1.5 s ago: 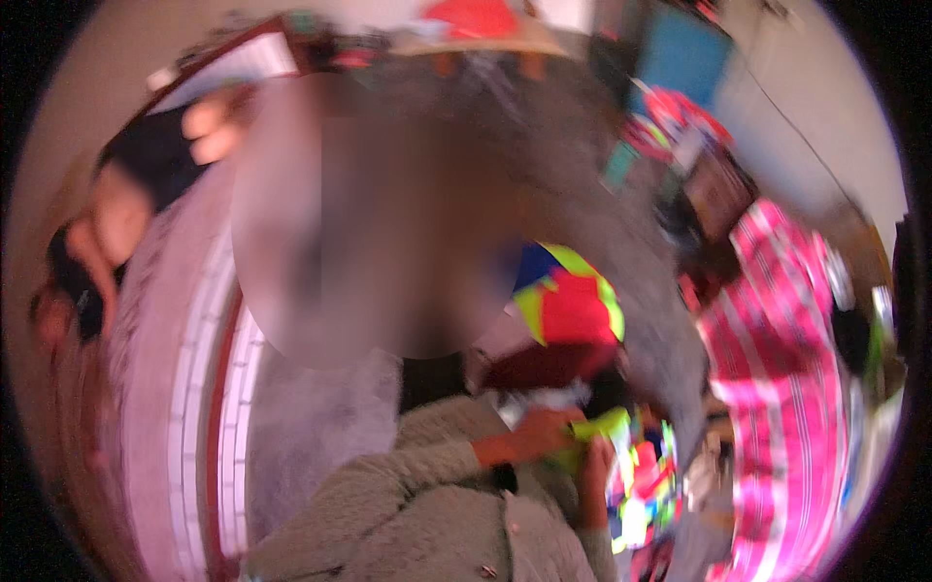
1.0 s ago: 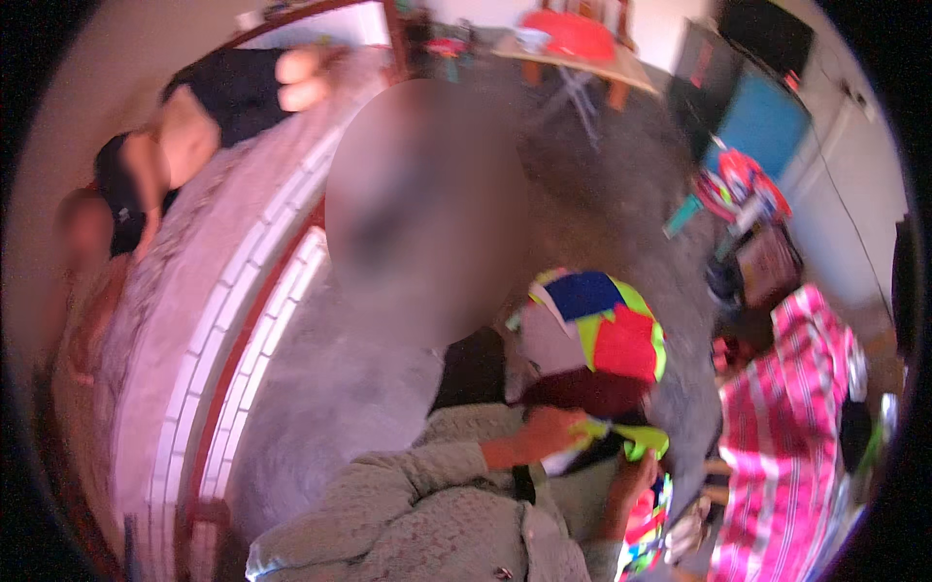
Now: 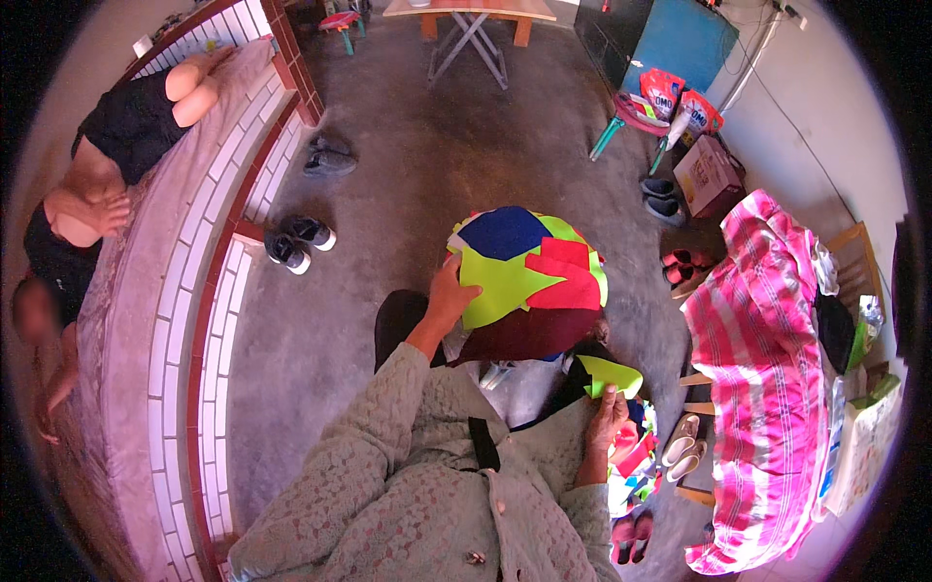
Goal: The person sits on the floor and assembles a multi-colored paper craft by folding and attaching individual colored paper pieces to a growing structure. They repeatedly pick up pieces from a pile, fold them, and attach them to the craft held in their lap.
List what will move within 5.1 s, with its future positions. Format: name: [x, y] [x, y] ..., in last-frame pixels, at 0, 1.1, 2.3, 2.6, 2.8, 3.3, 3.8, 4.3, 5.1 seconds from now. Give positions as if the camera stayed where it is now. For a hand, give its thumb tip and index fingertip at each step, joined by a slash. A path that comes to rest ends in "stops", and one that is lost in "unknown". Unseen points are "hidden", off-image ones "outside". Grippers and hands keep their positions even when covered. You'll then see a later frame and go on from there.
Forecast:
neon green triangular fabric piece: [609, 375] [595, 364] [565, 279] [597, 229] [562, 243] stops
left hand: [478, 286]/[470, 259] [469, 306]/[460, 284] [536, 237]/[562, 237] [551, 196]/[567, 191] [534, 218]/[533, 210] [500, 215]/[497, 198] [572, 317]/[582, 281] [569, 312]/[580, 276] [568, 309]/[580, 276]
right hand: [613, 387]/[599, 391] [600, 386]/[590, 377] [566, 405]/[581, 386] [567, 405]/[580, 387] [568, 406]/[580, 389] [571, 404]/[583, 388] [567, 404]/[581, 386] [591, 407]/[606, 390] [581, 498]/[580, 497]

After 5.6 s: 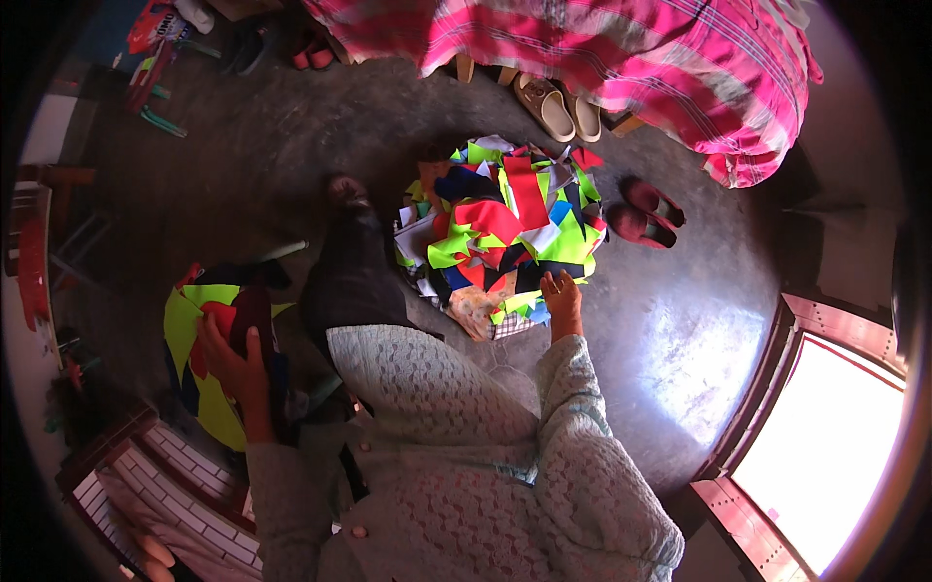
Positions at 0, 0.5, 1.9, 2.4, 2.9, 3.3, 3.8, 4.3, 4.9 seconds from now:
dark navy fabric piece: [553, 271] [549, 273] [548, 266] [588, 247] [392, 325] [316, 409] [270, 468] [210, 424] [238, 407]
neon green pointed fabric piece: [569, 246] [566, 249] [585, 239] [625, 216] [463, 236] [260, 377] [215, 428] [196, 342] [220, 335]
left hand: [249, 329]/[210, 313] [249, 331]/[210, 316] [252, 325]/[211, 311] [256, 322]/[212, 310] [274, 351]/[239, 334] [295, 369]/[341, 343] [296, 436]/[292, 394] [225, 439]/[203, 428] [232, 444]/[212, 453]
right hand: [560, 272]/[560, 269] [559, 266]/[555, 270] [595, 246]/[593, 234] [645, 228]/[638, 205] [548, 234]/[491, 196] [362, 344]/[307, 317] [293, 385]/[251, 359] [227, 302]/[221, 280] [248, 309]/[243, 287]

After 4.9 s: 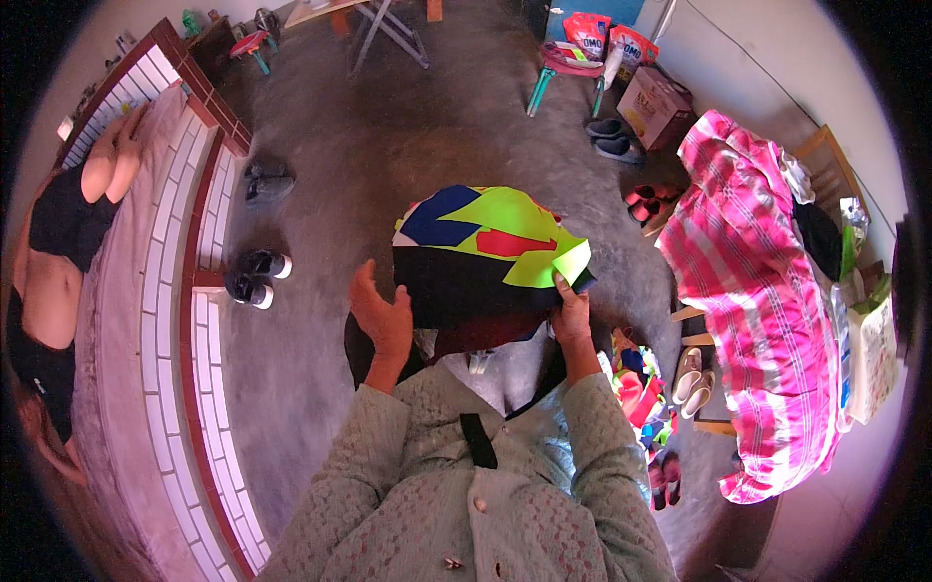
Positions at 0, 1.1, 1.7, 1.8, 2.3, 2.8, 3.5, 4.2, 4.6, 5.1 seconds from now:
dark navy fabric piece: [466, 290] [452, 287] stops
neon green pointed fabric piece: [552, 265] [561, 269] [621, 273] [607, 238] [537, 251] stops
left hand: [403, 288]/[381, 265] [527, 302]/[528, 275] [538, 311]/[542, 283] [538, 310]/[541, 283] [535, 309]/[536, 280] [517, 302]/[508, 295] [531, 294]/[522, 259] [526, 291]/[528, 240] [520, 290]/[522, 239] [518, 290]/[519, 238]
right hand: [556, 276]/[559, 263] [586, 273]/[586, 273] [662, 254]/[648, 247] [658, 226]/[637, 214] [563, 262]/[562, 255] [610, 306]/[623, 293] [609, 467]/[608, 467] [612, 447]/[611, 446] [617, 444]/[617, 449] [618, 436]/[617, 439]

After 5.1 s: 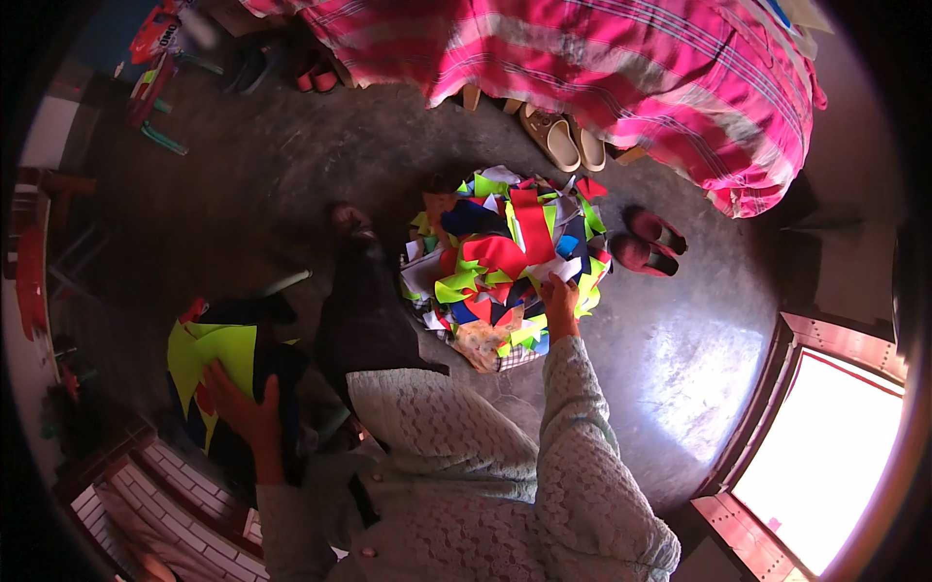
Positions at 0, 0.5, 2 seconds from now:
bunch of mixed-color fabric scraps: [555, 272] [551, 251] [567, 247]
right hand: [552, 271]/[555, 273] [531, 257]/[549, 259] [565, 264]/[575, 260]

